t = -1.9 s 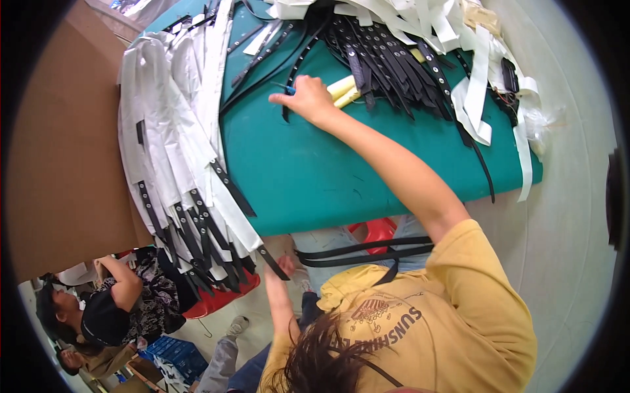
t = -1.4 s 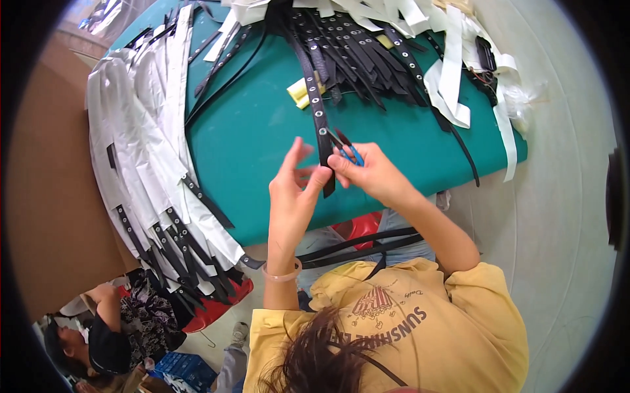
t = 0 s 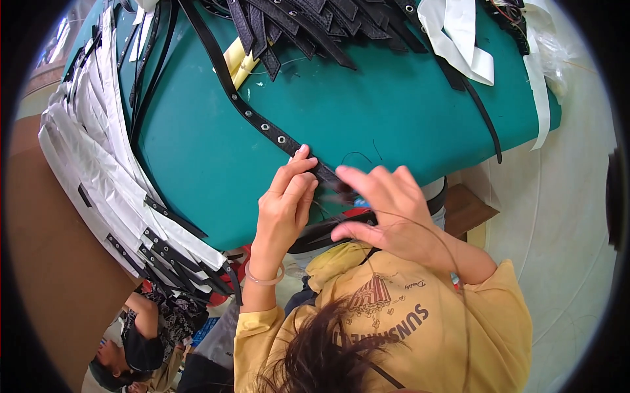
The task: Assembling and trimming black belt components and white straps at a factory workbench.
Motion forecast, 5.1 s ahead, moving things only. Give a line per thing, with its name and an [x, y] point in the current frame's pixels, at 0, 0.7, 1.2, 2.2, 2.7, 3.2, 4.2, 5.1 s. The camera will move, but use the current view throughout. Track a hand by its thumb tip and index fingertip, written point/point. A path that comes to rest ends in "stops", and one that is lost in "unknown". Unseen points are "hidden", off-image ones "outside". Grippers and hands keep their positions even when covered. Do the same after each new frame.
blue-handled thread snips: [356, 201] [396, 182] [403, 189] [418, 192] [368, 179] [368, 176] [420, 181] [436, 189]
black belt with metal eyelets: [266, 128] [305, 133] [314, 119] [328, 129] [328, 129] [330, 128] [363, 124] [358, 125]
left hand: [314, 181]/[312, 180] [350, 192]/[339, 190] [369, 172]/[373, 155] [360, 176]/[358, 172] [344, 171]/[346, 175] [346, 167]/[346, 171] [383, 178]/[402, 166] [386, 164]/[382, 160]
right hand: [351, 208]/[352, 175] [382, 185]/[377, 187] [391, 184]/[392, 188] [412, 197]/[416, 180] [373, 192]/[380, 176] [375, 191]/[384, 178] [410, 182]/[407, 183] [430, 195]/[438, 184]

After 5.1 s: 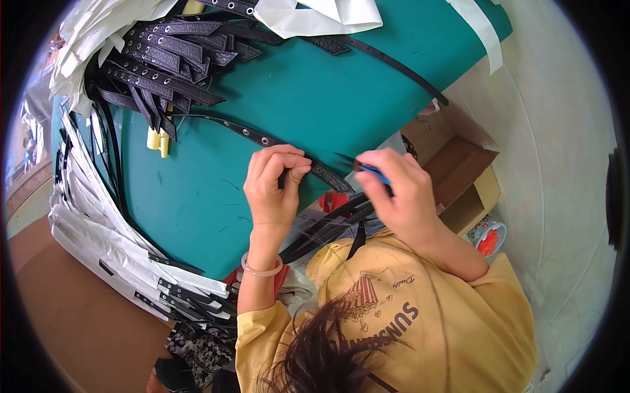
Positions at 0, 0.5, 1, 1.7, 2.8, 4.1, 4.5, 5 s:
blue-handled thread snips: [365, 169] [326, 169] [358, 187] [356, 179] [383, 157] [387, 133] [339, 140] [323, 181]
black belt with metal eyelets: [265, 140] [263, 140] [271, 145] [264, 140] [268, 131] [308, 144] [288, 146] [291, 186]
left hand: [308, 163]/[302, 162] [303, 158]/[295, 161] [255, 177]/[265, 185] [315, 185]/[322, 188] [326, 126]/[322, 127] [298, 145]/[298, 131] [309, 199]/[300, 184] [346, 246]/[354, 245]
right hand: [361, 178]/[366, 162] [336, 177]/[337, 160] [339, 190]/[351, 172] [349, 184]/[347, 208] [373, 164]/[387, 143] [363, 146]/[379, 130] [337, 147]/[345, 142] [300, 184]/[304, 188]

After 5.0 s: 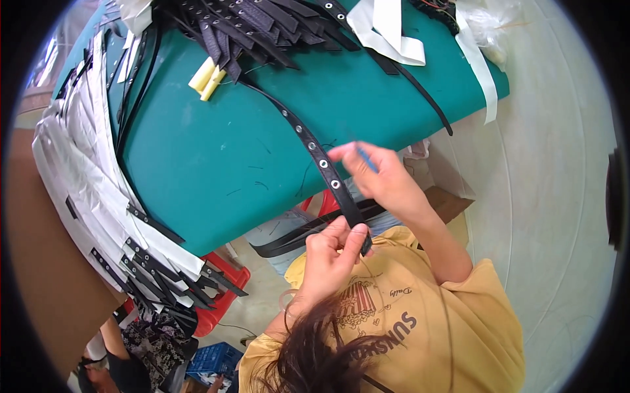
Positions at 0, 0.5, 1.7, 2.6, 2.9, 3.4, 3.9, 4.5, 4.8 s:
blue-handled thread snips: [363, 156] [343, 196] [363, 191] [370, 205] [371, 206] [364, 203] [380, 234] [376, 240] [377, 227]
black belt with metal eyelets: [322, 162] [282, 161] [303, 166] [308, 174] [307, 175] [314, 177] [302, 173] [310, 175] [308, 177]
left hand: [361, 225]/[365, 229] [308, 191]/[318, 183] [319, 202]/[332, 191] [318, 214]/[332, 201] [319, 212]/[333, 200] [326, 215]/[337, 208] [314, 211]/[324, 196] [319, 212]/[333, 203] [318, 213]/[331, 201]
right hand: [348, 150]/[340, 162] [330, 189]/[333, 190] [352, 204]/[356, 176] [356, 218]/[358, 190] [358, 217]/[361, 191] [358, 206]/[358, 187] [376, 245]/[373, 223] [366, 254]/[363, 231] [370, 242]/[367, 221]

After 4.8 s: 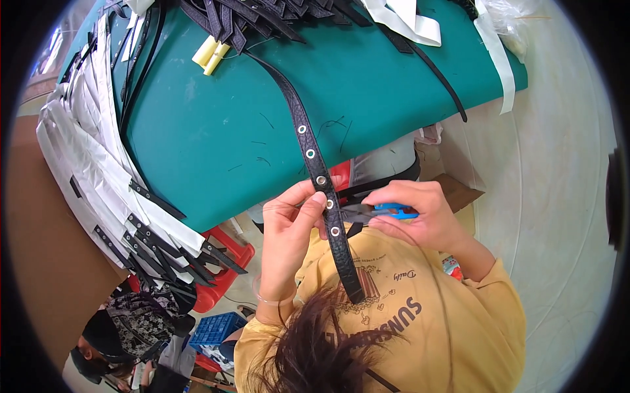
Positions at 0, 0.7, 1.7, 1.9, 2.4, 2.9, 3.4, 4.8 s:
blue-handled thread snips: [381, 211] [381, 221] [383, 216] [380, 228] [393, 203] [380, 208] [379, 214] [436, 256]
black belt with metal eyelets: [311, 154] [312, 154] [313, 155] [313, 155] [313, 157] [311, 157] [316, 160] [295, 174]
left hand: [320, 193]/[334, 180] [321, 192]/[337, 182] [322, 194]/[337, 181] [322, 195]/[337, 180] [323, 196]/[335, 182] [322, 197]/[333, 187] [324, 200]/[337, 189] [240, 137]/[253, 135]
right hand: [373, 227]/[372, 204] [373, 241]/[369, 214] [375, 234]/[374, 213] [371, 242]/[369, 216] [378, 218]/[379, 196] [370, 223]/[371, 199] [370, 228]/[368, 207] [422, 271]/[429, 263]

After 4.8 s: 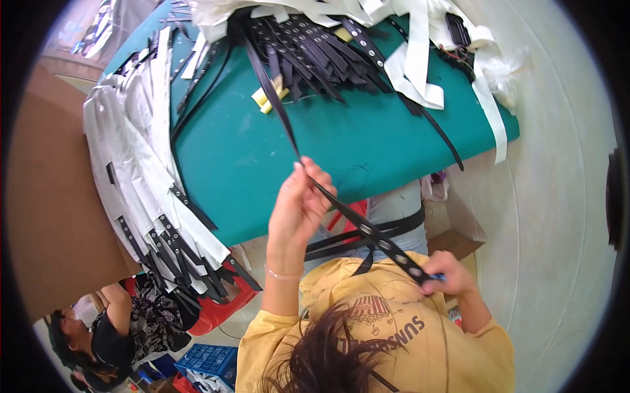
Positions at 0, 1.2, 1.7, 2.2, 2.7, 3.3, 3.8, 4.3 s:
blue-handled thread snips: [436, 278] [349, 211] [334, 208] [350, 195] [345, 201] [347, 205] [343, 179] [356, 209]
black belt with metal eyelets: [330, 197] [268, 207] [306, 201] [298, 202] [311, 207] [315, 212] [329, 210] [302, 208]
left hand: [294, 163]/[304, 163] [262, 220]/[266, 209] [295, 217]/[301, 206] [296, 215]/[307, 205] [304, 218]/[312, 201] [307, 225]/[314, 204] [321, 218]/[315, 192] [291, 214]/[309, 201]
right hand: [424, 289]/[430, 286] [336, 235]/[349, 203] [322, 218]/[330, 201] [337, 203]/[347, 189] [332, 210]/[343, 192] [338, 206]/[346, 193] [333, 179]/[334, 187] [343, 216]/[347, 204]

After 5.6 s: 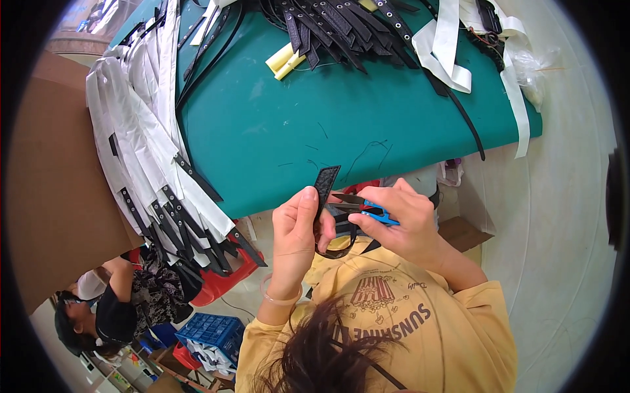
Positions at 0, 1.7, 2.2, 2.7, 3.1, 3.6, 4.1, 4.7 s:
blue-handled thread snips: [366, 208] [394, 285] [302, 294] [462, 221] [428, 185] [389, 149] [493, 183] hidden
black belt with metal eyelets: [323, 189] [292, 325] [269, 319] [306, 312] [354, 241] [384, 236] stops
black belt with metal eyelets: hidden hidden hidden hidden hidden [306, 78] [326, 120] [221, 165]
left hand: [307, 189]/[337, 195] [150, 314]/[156, 325] unknown
right hand: [356, 217]/[366, 194] [391, 311]/[377, 307] [293, 304]/[296, 304] [443, 246]/[447, 246] [449, 183]/[447, 183] [359, 168]/[366, 178] [482, 172]/[477, 191] [397, 195]/[392, 184]

